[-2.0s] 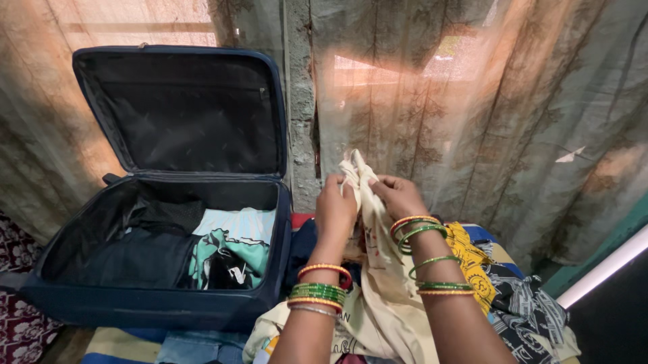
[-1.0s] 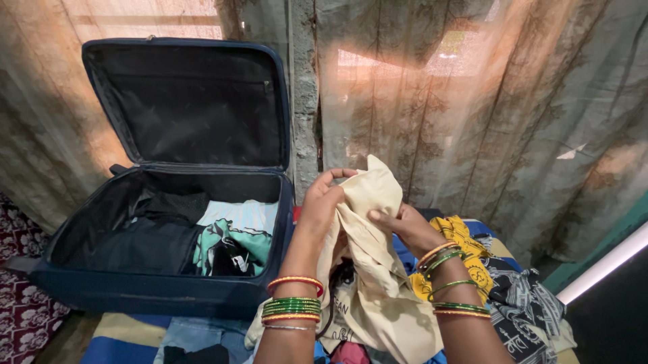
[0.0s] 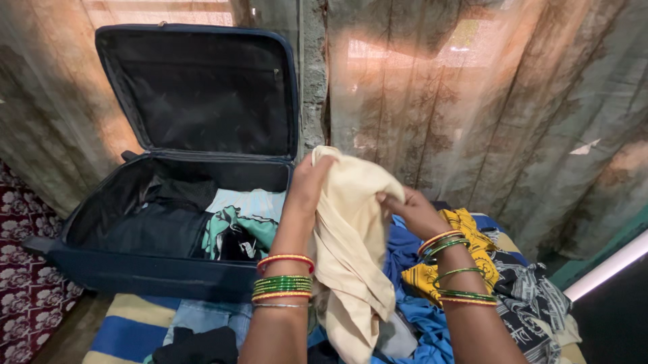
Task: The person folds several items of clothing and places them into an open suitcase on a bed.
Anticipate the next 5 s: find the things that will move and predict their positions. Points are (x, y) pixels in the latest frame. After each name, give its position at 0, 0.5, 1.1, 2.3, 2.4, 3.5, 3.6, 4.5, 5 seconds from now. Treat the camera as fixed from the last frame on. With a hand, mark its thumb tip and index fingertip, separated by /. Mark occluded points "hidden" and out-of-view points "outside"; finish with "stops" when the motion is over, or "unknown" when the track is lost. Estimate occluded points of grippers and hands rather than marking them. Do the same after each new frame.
cream t-shirt: (352, 238) (384, 220) (360, 219) (302, 245) (301, 251) (347, 250) (353, 250) (373, 249) (374, 243)
left hand: (332, 160)/(336, 155) (340, 203)/(336, 194) (338, 183)/(329, 170) (258, 182)/(272, 177) (261, 192)/(275, 187) (337, 186)/(346, 180) (348, 184)/(355, 176) (381, 176)/(384, 165) (384, 196)/(383, 185)
right hand: (380, 200)/(374, 199) (436, 161)/(428, 154) (416, 188)/(423, 185) (374, 184)/(354, 183) (367, 190)/(353, 187) (413, 193)/(406, 183) (413, 198)/(402, 190) (413, 201)/(400, 192) (412, 190)/(403, 182)

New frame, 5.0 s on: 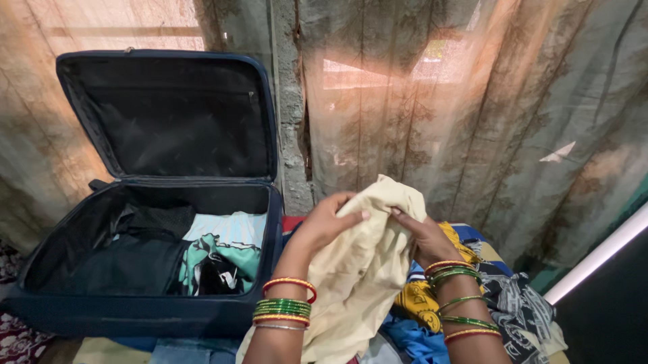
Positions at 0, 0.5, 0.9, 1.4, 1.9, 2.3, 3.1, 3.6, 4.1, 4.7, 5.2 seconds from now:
cream t-shirt: (359, 268) (370, 245) (379, 246) (364, 264) (366, 257) (344, 263) (365, 233) (379, 232) (398, 195) (390, 200) (365, 206)
left hand: (366, 219)/(365, 208) (346, 183)/(351, 180) (355, 193)/(332, 187) (373, 216)/(366, 205) (343, 220)/(350, 225) (336, 188)/(345, 187) (338, 167)/(344, 168) (334, 185)/(332, 192) (395, 227)/(358, 182) (356, 225)/(343, 203) (345, 228)/(318, 198)
right hand: (393, 212)/(385, 203) (414, 192)/(395, 184) (410, 190)/(389, 183) (388, 203)/(371, 199) (411, 191)/(391, 187) (367, 237)/(355, 222) (413, 185)/(392, 179) (441, 183)/(417, 176) (426, 174)/(398, 166) (422, 171)/(389, 164) (389, 191)/(365, 183)

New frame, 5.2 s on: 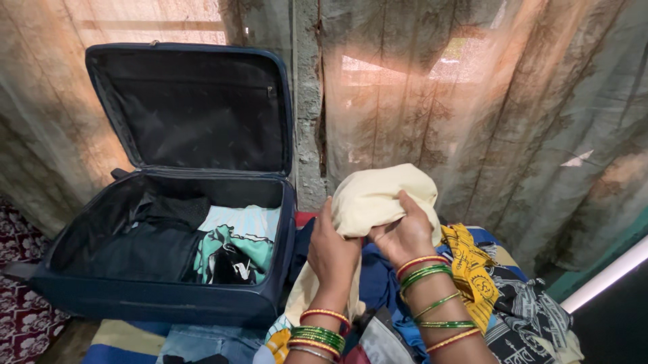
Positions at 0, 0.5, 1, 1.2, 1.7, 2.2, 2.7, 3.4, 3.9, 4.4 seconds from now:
cream t-shirt: (377, 204) (361, 207) (343, 209) (341, 211) (345, 211) (368, 205) (389, 223) (336, 217) (284, 206) (287, 221)
left hand: (355, 226)/(330, 194) (324, 215)/(315, 203) (302, 199)/(315, 182) (301, 197)/(318, 179) (308, 193)/(329, 177) (384, 219)/(389, 188) (382, 235)/(381, 202) (338, 263)/(312, 229) (269, 230)/(270, 218) (226, 213)/(235, 197)
right hand: (402, 190)/(378, 182) (406, 200)/(386, 192) (388, 216)/(379, 217) (381, 225)/(382, 223) (382, 219)/(375, 212) (418, 181)/(375, 187) (417, 201)/(397, 199) (357, 190)/(338, 183) (294, 185)/(281, 176) (329, 231)/(320, 226)

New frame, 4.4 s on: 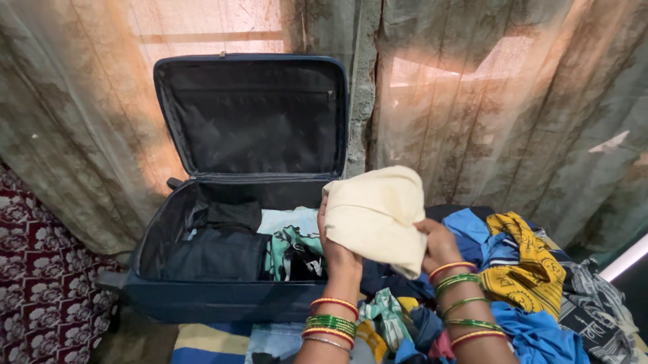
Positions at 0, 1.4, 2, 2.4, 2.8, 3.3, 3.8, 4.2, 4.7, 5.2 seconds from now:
cream t-shirt: (377, 215) (435, 251) (453, 250) (442, 241) (423, 242) (429, 236) (391, 224) (335, 219) (299, 243) (293, 251)
left hand: (328, 210)/(331, 195) (427, 223)/(431, 196) (407, 229)/(413, 232) (403, 228)/(394, 218) (403, 212)/(377, 204) (393, 202)/(394, 201) (353, 219)/(362, 221) (301, 202)/(312, 200) (272, 239)/(275, 231) (291, 264)/(284, 227)
right hand: (413, 222)/(399, 219) (439, 229)/(425, 229) (475, 240)/(452, 212) (476, 240)/(460, 218) (425, 223)/(416, 213) (441, 218)/(437, 195) (415, 203)/(408, 187) (368, 204)/(359, 195) (329, 228)/(331, 225) (308, 269)/(318, 232)

